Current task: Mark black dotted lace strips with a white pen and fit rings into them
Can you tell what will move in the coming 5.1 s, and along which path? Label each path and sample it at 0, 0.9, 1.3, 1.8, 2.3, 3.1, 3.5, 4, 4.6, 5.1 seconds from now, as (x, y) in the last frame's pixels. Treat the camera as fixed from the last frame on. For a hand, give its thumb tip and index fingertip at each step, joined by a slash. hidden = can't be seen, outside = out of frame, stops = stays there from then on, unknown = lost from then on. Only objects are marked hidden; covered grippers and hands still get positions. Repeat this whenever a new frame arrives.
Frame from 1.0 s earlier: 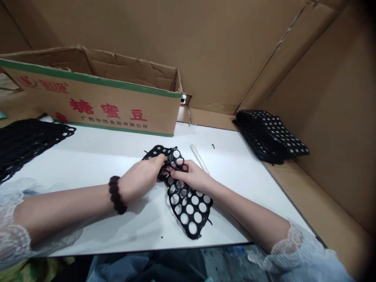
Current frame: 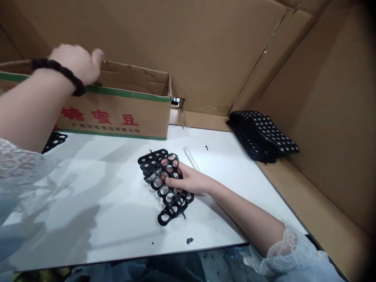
black dotted lace strip: (167, 183) (170, 190) (174, 193) (175, 192) (170, 193) (177, 195) (178, 198) (178, 197) (179, 201) (180, 200)
left hand: (102, 47)/(89, 54) (164, 161)/(155, 167) (164, 163)/(159, 158) (160, 160)/(159, 162) (95, 66)/(89, 67) (160, 177)/(158, 174) (153, 170)/(153, 175) (96, 71)/(96, 71) (157, 173)/(152, 175) (90, 72)/(85, 72)
right hand: (166, 182)/(161, 165) (177, 185)/(184, 172) (161, 177)/(170, 176) (163, 174)/(166, 176) (162, 179)/(160, 176) (162, 178)/(164, 167) (160, 180)/(160, 169) (161, 179)/(161, 173) (163, 175)/(161, 166) (164, 180)/(161, 170)

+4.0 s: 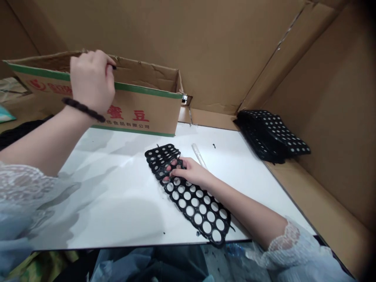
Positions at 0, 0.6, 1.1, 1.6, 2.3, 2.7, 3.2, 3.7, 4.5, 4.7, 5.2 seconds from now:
black dotted lace strip: (187, 192) (189, 196) (189, 195) (190, 195) (190, 195) (191, 196) (192, 199) (190, 195) (189, 196) (191, 199) (193, 198)
small black ring: hidden hidden hidden hidden (159, 148) (119, 63) hidden hidden hidden hidden hidden
left hand: (114, 68)/(112, 68) (168, 169)/(162, 170) (107, 69)/(101, 69) (167, 167)/(163, 166) (153, 153)/(160, 150) (118, 53)/(108, 53) (180, 157)/(177, 154) (154, 131)/(159, 126) (170, 133)/(163, 128) (179, 160)/(173, 160) (176, 147)/(170, 154)
right hand: (171, 174)/(171, 169) (173, 171)/(171, 162) (174, 176)/(171, 166) (175, 175)/(171, 165) (174, 172)/(169, 164) (171, 171)/(170, 166) (171, 164)/(169, 163) (174, 163)/(169, 164) (176, 172)/(174, 163) (175, 173)/(170, 162) (177, 168)/(175, 160)

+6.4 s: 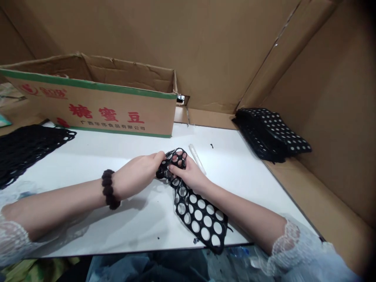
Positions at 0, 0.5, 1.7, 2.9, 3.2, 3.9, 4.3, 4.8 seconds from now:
small black ring: hidden hidden hidden (158, 147) (162, 133) hidden hidden hidden
left hand: (158, 164)/(160, 166) (166, 159)/(162, 165) (114, 69)/(111, 74) (151, 150)/(155, 151) (152, 130)/(154, 129) (165, 153)/(160, 144) (136, 118)/(137, 124) (160, 134)/(158, 122)
right hand: (169, 166)/(174, 160) (168, 164)/(172, 159) (175, 153)/(172, 160) (168, 160)/(163, 161) (172, 157)/(167, 158) (174, 156)/(168, 152) (169, 161)/(168, 163) (168, 166)/(166, 156)

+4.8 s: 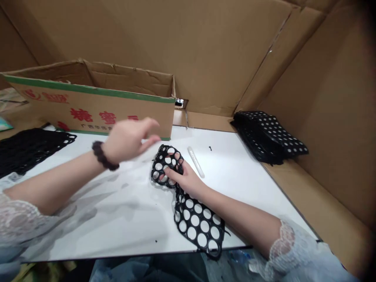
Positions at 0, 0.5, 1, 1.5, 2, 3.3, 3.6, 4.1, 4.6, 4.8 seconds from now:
black dotted lace strip: (187, 202) (187, 203) (186, 200) (187, 203) (186, 202) (187, 201) (186, 203) (183, 194) (182, 199) (182, 198)
left hand: (159, 137)/(156, 126) (166, 153)/(170, 156) (112, 70)/(108, 75) (171, 166)/(165, 162) (127, 106)/(133, 109) (165, 160)/(172, 152) (167, 160)/(166, 165) (164, 138)/(163, 144) (113, 65)/(109, 65) (130, 83)/(125, 79)
right hand: (166, 168)/(164, 159) (171, 173)/(165, 156) (171, 168)/(169, 157) (171, 161)/(170, 159) (172, 163)/(171, 166) (172, 160)/(168, 162) (170, 162)/(168, 163) (175, 153)/(173, 156) (171, 160)/(172, 163) (175, 158)/(175, 162)

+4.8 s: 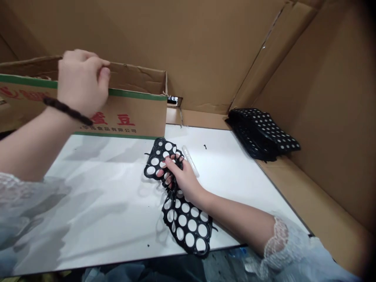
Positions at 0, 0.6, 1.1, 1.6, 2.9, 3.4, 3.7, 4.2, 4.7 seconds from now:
black dotted lace strip: (176, 199) (174, 206) (173, 205) (173, 203) (173, 205) (112, 186) (21, 175) outside hidden
left hand: (117, 78)/(113, 74) (159, 165)/(169, 153) (156, 154)/(159, 161) (108, 76)/(104, 67) (168, 165)/(168, 166) (53, 153)/(54, 163) outside outside (77, 148)/(81, 147)
right hand: (168, 157)/(168, 162) (162, 163)/(162, 167) (163, 166)/(162, 172) (164, 165)/(159, 169) (159, 171)/(160, 173) (158, 178)/(162, 177) (107, 139)/(107, 142) outside (132, 136)/(138, 133)

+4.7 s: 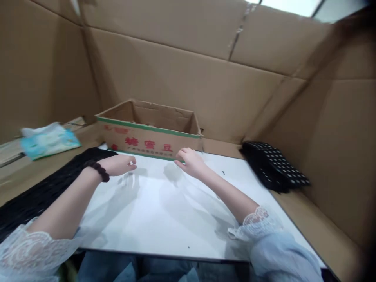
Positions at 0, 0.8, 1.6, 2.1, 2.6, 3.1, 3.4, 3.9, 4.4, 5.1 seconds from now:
black dotted lace strip: (280, 163) (275, 158) (280, 119) (206, 185) (201, 202) (198, 200) (200, 198) (199, 193) (199, 192) (202, 194)
white pen: (212, 182) (212, 182) (212, 182) (212, 182) (212, 182) (201, 169) (191, 180) (189, 174) (203, 177) (191, 182)
left hand: (137, 166)/(135, 164) (183, 172)/(177, 172) (200, 176)/(200, 160) (166, 175)/(181, 170) (174, 173)/(178, 167) (175, 181)/(175, 184) (176, 181)/(173, 184) (177, 183)/(173, 185) (176, 184)/(172, 190) (173, 182)/(171, 190)
right hand: (175, 161)/(177, 159) (285, 174)/(298, 176) (300, 123)/(306, 135) (247, 197)/(241, 190) (210, 184)/(208, 170) (200, 171)/(198, 163) (183, 186)/(185, 178) (183, 183)/(184, 175) (192, 183)/(198, 181) (185, 179)/(189, 179)

